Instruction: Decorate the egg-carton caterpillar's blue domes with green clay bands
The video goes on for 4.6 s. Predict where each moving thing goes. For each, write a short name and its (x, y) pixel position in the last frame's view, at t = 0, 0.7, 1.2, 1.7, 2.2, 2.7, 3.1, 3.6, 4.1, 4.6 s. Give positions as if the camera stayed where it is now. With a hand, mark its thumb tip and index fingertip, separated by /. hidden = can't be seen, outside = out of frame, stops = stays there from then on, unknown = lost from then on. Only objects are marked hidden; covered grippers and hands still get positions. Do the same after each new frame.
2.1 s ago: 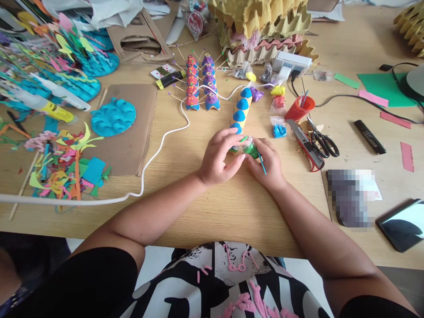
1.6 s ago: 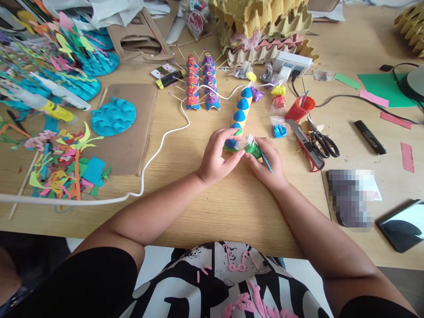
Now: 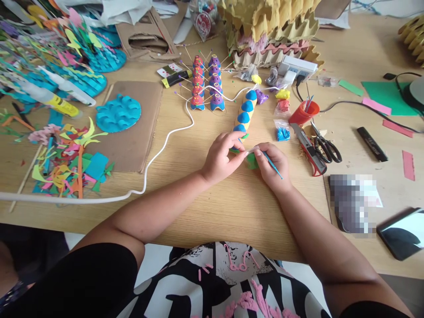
thin blue sculpting tool: (273, 165) (267, 168) (252, 168) (256, 168) (252, 171) (252, 174) (248, 173) (267, 166) (268, 164) (274, 159)
small plastic bag of green clay: (252, 158) (265, 138) stops
small piece of green clay: (244, 137) (246, 147) (251, 153) (249, 152) (250, 155) (248, 154) hidden hidden hidden hidden
left hand: (246, 151)/(247, 136) (231, 144)/(246, 147) (246, 154)/(250, 151) (247, 151)/(248, 150) (245, 150)/(246, 153) (250, 156)/(247, 155) (247, 155)/(245, 158) (238, 142)/(238, 142) (239, 152)/(241, 127) (239, 149)/(241, 126)
right hand: (255, 150)/(252, 154) (258, 151)/(251, 150) (242, 157)/(251, 162) (243, 156)/(250, 159) (244, 157)/(249, 160) (247, 157)/(249, 160) (248, 158)/(251, 164) (254, 152)/(257, 160) (256, 150)/(260, 163) (263, 147)/(256, 156)

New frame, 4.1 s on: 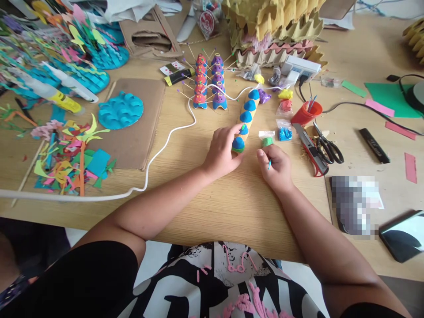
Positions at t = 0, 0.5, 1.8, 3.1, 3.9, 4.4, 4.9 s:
egg-carton caterpillar with blue domes: (246, 119) (245, 119) (255, 116) (253, 118) stops
thin blue sculpting tool: (270, 163) (276, 159) (278, 151) (276, 152) (273, 153) stops
left hand: (241, 151)/(243, 126) (241, 148)/(244, 125) (246, 146)/(250, 142) (247, 146)/(244, 148) (248, 139)/(242, 144) (252, 146)/(246, 148) (251, 143)/(244, 147)
right hand: (258, 149)/(262, 162) (265, 146)/(258, 156) (274, 135)/(272, 142) (268, 136)/(271, 143) (269, 136)/(272, 143) (267, 136)/(268, 144) (265, 136)/(267, 145)

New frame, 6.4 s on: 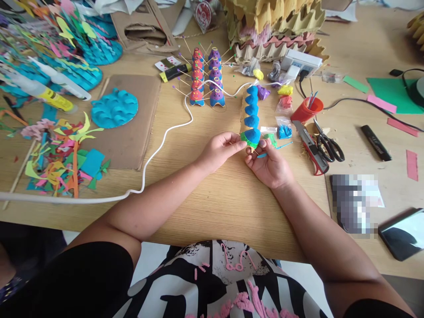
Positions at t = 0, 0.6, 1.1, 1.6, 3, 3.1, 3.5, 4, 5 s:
thin blue sculpting tool: (273, 151) (273, 151) (271, 152) (275, 150) (266, 161) (265, 161) (265, 160) (277, 156) (274, 148)
left hand: (250, 142)/(241, 145) (244, 133)/(241, 145) (247, 137)/(245, 145) (242, 130)/(244, 139) (242, 133)/(247, 137) (242, 133)/(247, 137) (240, 134)/(246, 137) (238, 135)/(246, 136) (237, 133)/(244, 135)
right hand: (264, 133)/(263, 145) (264, 133)/(263, 145) (263, 133)/(263, 146) (264, 137)/(259, 147) (247, 146)/(258, 154) (245, 146)/(258, 153) (248, 146)/(256, 152) (263, 140)/(262, 148) (262, 144)/(267, 144)

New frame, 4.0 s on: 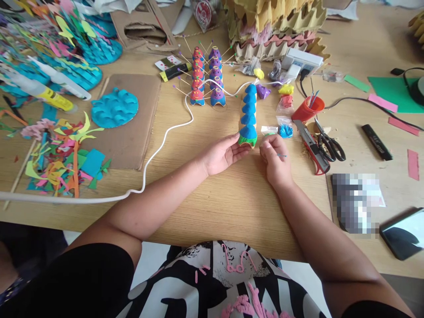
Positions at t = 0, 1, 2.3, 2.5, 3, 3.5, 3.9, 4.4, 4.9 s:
thin blue sculpting tool: (278, 155) (275, 148) (270, 152) (270, 153) (272, 152) (274, 152) (274, 147) stops
right hand: (264, 140)/(263, 148) (263, 144)/(268, 144) (253, 144)/(256, 151) (253, 144)/(257, 151) (255, 143)/(258, 148) (265, 144)/(266, 147) (263, 143)/(266, 148) stops

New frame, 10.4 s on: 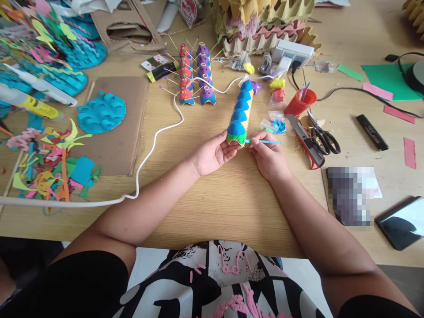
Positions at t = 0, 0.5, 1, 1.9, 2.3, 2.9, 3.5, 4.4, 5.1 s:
thin blue sculpting tool: (263, 142) (263, 142) (265, 141) (267, 142) (266, 152) (266, 152) (261, 154) (276, 146) (278, 144)
small piece of green clay: (231, 137) (230, 137) (231, 138) (233, 138) (237, 141) (237, 141) (239, 143) (238, 141) (232, 134)
left hand: (226, 132)/(236, 133) (226, 131)/(236, 132) (227, 132)/(236, 134) (230, 130)/(237, 135) (236, 133)/(239, 137) (238, 134)/(238, 138) (240, 136)/(241, 141) (238, 135)/(238, 138) (229, 129)/(234, 130)
right hand: (252, 138)/(255, 143) (253, 137)/(255, 143) (253, 137)/(255, 142) (257, 137)/(260, 143) (247, 145)/(251, 152) (248, 145)/(252, 152) (243, 147)/(247, 153) (263, 137)/(263, 144) (268, 131)/(267, 138)

